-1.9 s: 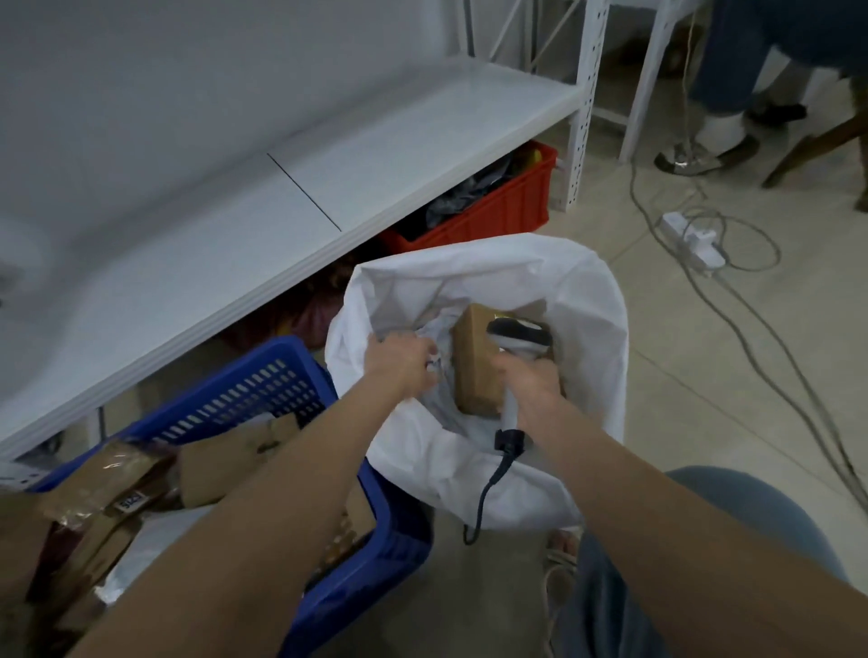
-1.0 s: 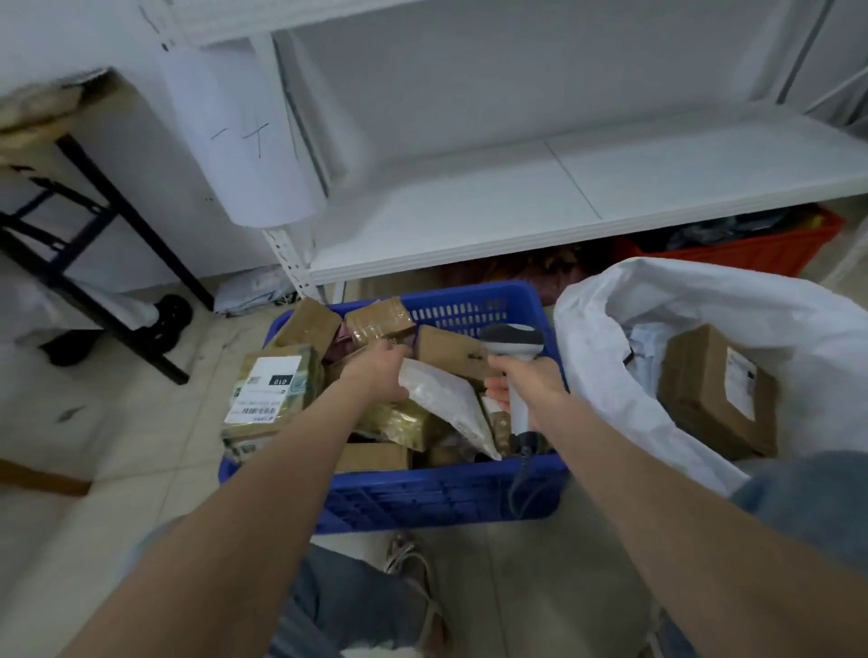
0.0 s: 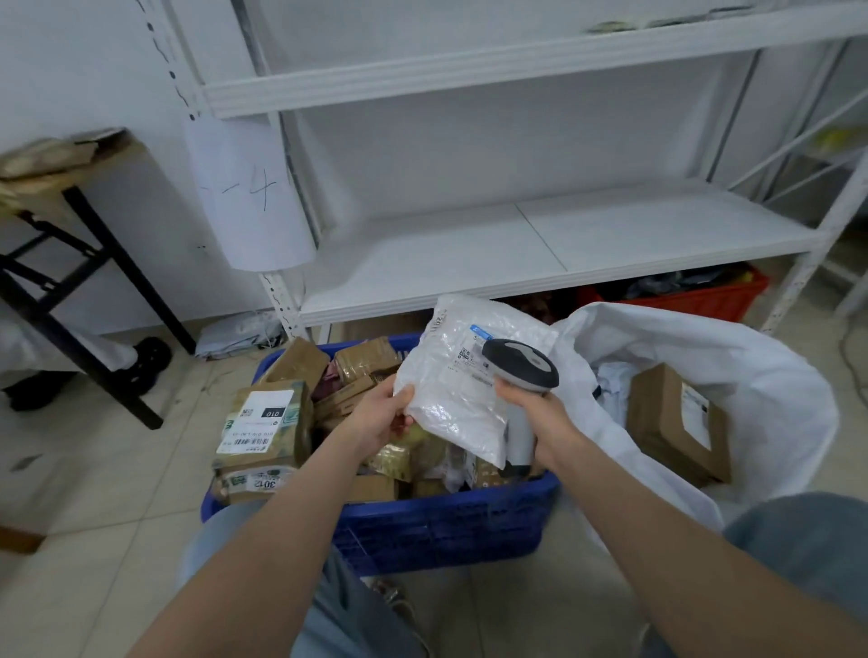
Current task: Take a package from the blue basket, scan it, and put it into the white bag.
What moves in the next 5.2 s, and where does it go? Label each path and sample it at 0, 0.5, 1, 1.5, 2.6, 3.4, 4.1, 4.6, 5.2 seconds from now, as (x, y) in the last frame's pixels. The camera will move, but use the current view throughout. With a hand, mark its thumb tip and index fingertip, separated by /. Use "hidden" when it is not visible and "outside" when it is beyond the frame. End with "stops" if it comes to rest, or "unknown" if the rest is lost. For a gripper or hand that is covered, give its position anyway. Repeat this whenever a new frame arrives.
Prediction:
handheld barcode scanner: (519, 383) (546, 379) (521, 399) (526, 400) (731, 386) (611, 360) (359, 382) (356, 388) (518, 368)
white padded mailer: (468, 376) (466, 377) (449, 374) (455, 373) (669, 378) hidden hidden hidden (605, 369)
box with green-printed tape: (263, 437) (263, 437) (263, 437) (263, 437) (263, 437) (263, 437) (282, 441) (319, 407) (454, 362)
left hand: (414, 390)/(422, 387) (429, 389)/(422, 392) (430, 395)/(423, 393) (436, 393)/(429, 392) (564, 367)/(565, 350) (511, 384)/(501, 351) (269, 406)/(241, 400) (278, 379)/(277, 388) (438, 384)/(433, 379)
right hand: (486, 387)/(492, 382) (515, 388)/(522, 386) (499, 416)/(497, 422) (504, 418)/(502, 423) (711, 390)/(715, 390) (589, 368)/(592, 370) (338, 392)/(341, 398) (333, 402)/(345, 395) (493, 382)/(498, 373)

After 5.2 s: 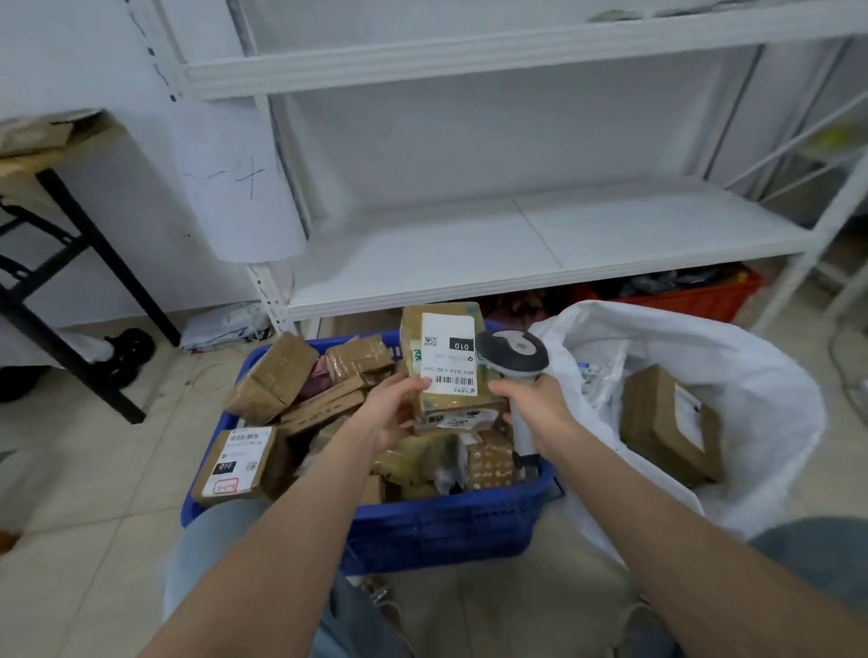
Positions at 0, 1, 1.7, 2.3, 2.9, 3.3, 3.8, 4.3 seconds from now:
handheld barcode scanner: (515, 372) (531, 453) (577, 416) (734, 381) (622, 373) (622, 361) (461, 373) (399, 330)
box with green-printed tape: (449, 362) (460, 360) (488, 350) (650, 376) (602, 383) stops
left hand: (433, 387)/(427, 381) (456, 404)/(428, 375) (481, 380)/(463, 359) (656, 359)/(645, 371) (542, 362)/(529, 346) (528, 381)/(504, 360) (407, 410)/(399, 401) (337, 339)/(328, 351)
right hand: (490, 386)/(495, 376) (504, 471)/(502, 478) (544, 422)/(550, 425) (701, 378)/(706, 383) (607, 374)/(618, 382) (601, 364)/(603, 367) (442, 379)/(444, 385) (378, 333)/(391, 339)

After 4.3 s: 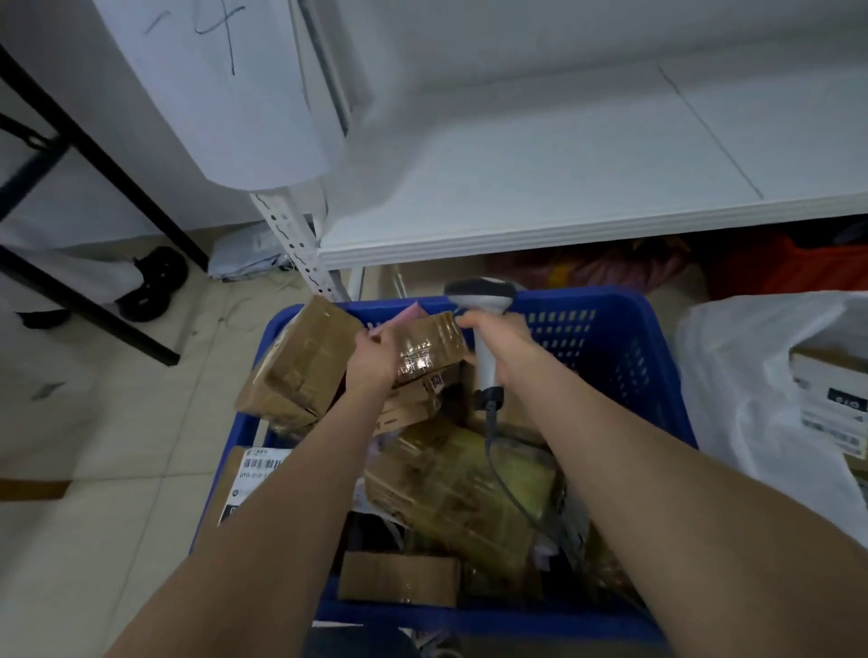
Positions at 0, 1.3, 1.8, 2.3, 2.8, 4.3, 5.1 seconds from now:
handheld barcode scanner: (481, 315) (831, 591) outside outside outside outside (611, 492)
small brown box with red-marked label: (426, 346) (613, 490) (626, 523) (618, 514) (622, 504) outside outside
long box with yellow tape: (461, 495) (461, 495) (461, 495) (461, 495) (461, 495) (461, 495) (490, 508)
left hand: (384, 321)/(371, 330) (596, 574)/(570, 535) (612, 607)/(599, 576) (624, 618)/(603, 565) (635, 619)/(604, 554) outside (453, 477)/(416, 448)
right hand: (450, 321)/(467, 326) (738, 608)/(744, 590) outside/(759, 655) outside outside outside (564, 497)/(571, 500)

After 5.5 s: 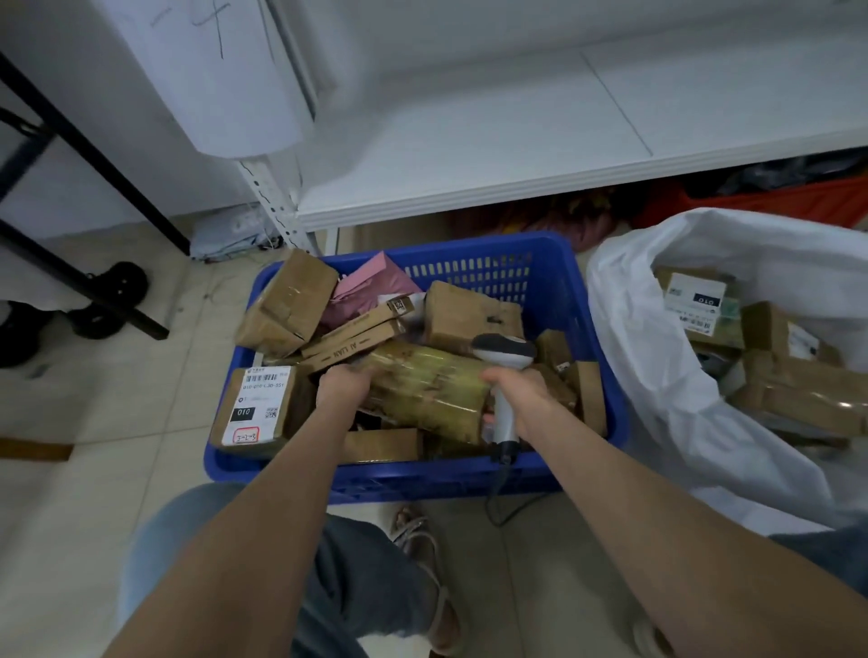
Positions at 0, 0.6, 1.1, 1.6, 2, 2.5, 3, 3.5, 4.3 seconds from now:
handheld barcode scanner: (503, 369) (649, 354) (660, 371) (643, 356) (633, 351) (543, 374) (523, 368) (588, 380) (602, 443)
long box with yellow tape: (426, 389) (487, 322) (510, 335) (499, 310) (477, 315) (461, 372) (459, 381) (493, 354) (506, 358)
left hand: (374, 363)/(358, 375) (399, 326)/(412, 322) (419, 323)/(439, 301) (452, 318)/(438, 335) (419, 329)/(406, 345) (414, 351)/(386, 348) (444, 351)/(433, 366) (462, 385)/(456, 373) (486, 401)/(476, 379)
right hand: (475, 374)/(495, 376) (614, 299)/(606, 335) (620, 336)/(616, 356) (587, 357)/(598, 347) (594, 343)/(603, 338) (511, 364)/(517, 375) (496, 359)/(493, 363) (548, 395)/(557, 407) (568, 462)/(566, 469)

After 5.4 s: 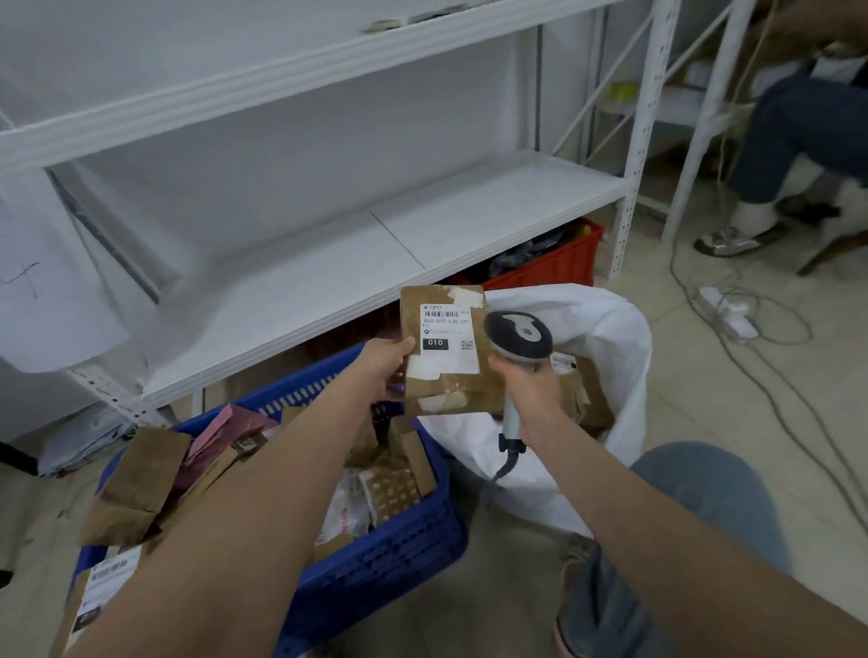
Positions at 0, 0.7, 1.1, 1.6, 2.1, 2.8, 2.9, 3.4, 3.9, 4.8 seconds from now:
handheld barcode scanner: (517, 355) (491, 335) (455, 350) (438, 358) (302, 425) (314, 420) (322, 414) (351, 415) (366, 413) (344, 453)
long box with yellow tape: (449, 349) (476, 332) stops
flat brown cardboard box: (224, 464) (224, 464) (224, 464) (224, 464) (224, 464) (256, 448) (247, 433) (294, 440) (304, 451) (297, 442)
left hand: (416, 342)/(419, 354) (442, 340)/(434, 320) (400, 363)/(399, 335) (355, 403)/(356, 387) (260, 493)/(247, 476) (248, 441)/(249, 426) (224, 414)/(223, 407) (249, 460)/(253, 422) (223, 442)/(216, 431) (226, 483)/(218, 475)
right hand: (486, 355)/(504, 354) (469, 328)/(488, 341) (440, 350)/(455, 358) (419, 366)/(427, 367) (281, 437)/(293, 435) (292, 428)/(300, 430) (297, 421)/(308, 423) (321, 404)/(328, 418) (343, 442)/(351, 432) (324, 470)/(328, 473)

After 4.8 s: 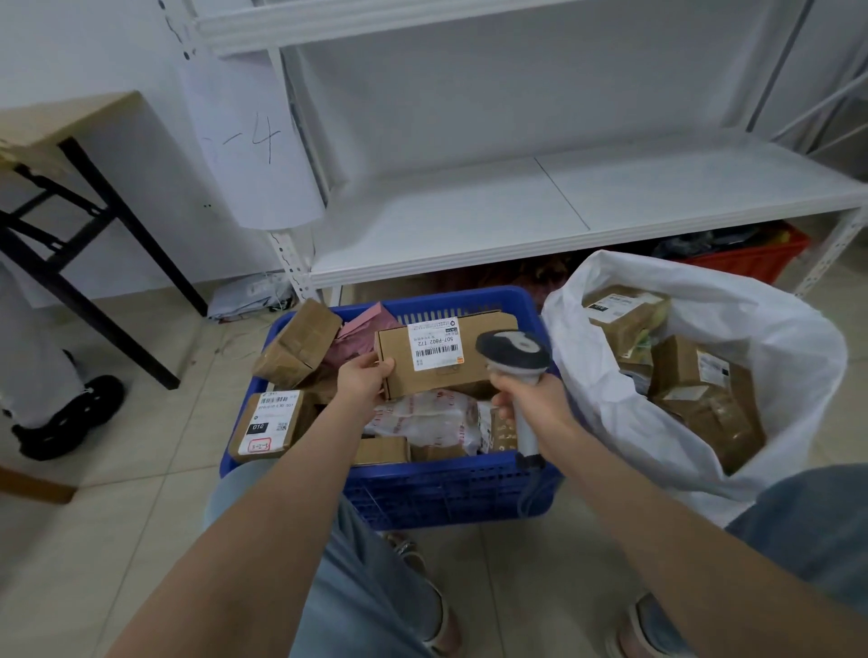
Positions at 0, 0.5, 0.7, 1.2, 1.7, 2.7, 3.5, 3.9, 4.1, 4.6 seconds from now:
handheld barcode scanner: (515, 372) (500, 400) (503, 399) (599, 344) (711, 335) (476, 346) (511, 345) (537, 332) (540, 336) (578, 351)
flat brown cardboard box: (445, 353) (462, 354) (467, 352) (545, 305) (673, 332) (708, 369) stops
worn brown box with red sticker: (446, 359) (446, 359) (446, 359) (446, 359) (446, 359) (446, 359) (453, 348) (448, 327) (455, 339) (476, 352)
left hand: (391, 365)/(380, 356) (409, 364)/(394, 354) (412, 362)/(397, 352) (494, 310)/(478, 304) (653, 312)/(644, 291) (409, 370)/(398, 364) (440, 347)/(421, 342) (409, 348)/(410, 290) (401, 354)/(412, 287) (417, 333)/(425, 312)
right hand: (493, 380)/(495, 384) (476, 412)/(479, 419) (479, 412)/(484, 421) (571, 350)/(574, 356) (684, 331)/(691, 338) (456, 352)/(458, 357) (492, 346)/(491, 349) (512, 320)/(516, 330) (514, 320)/(516, 334) (539, 340)/(549, 349)

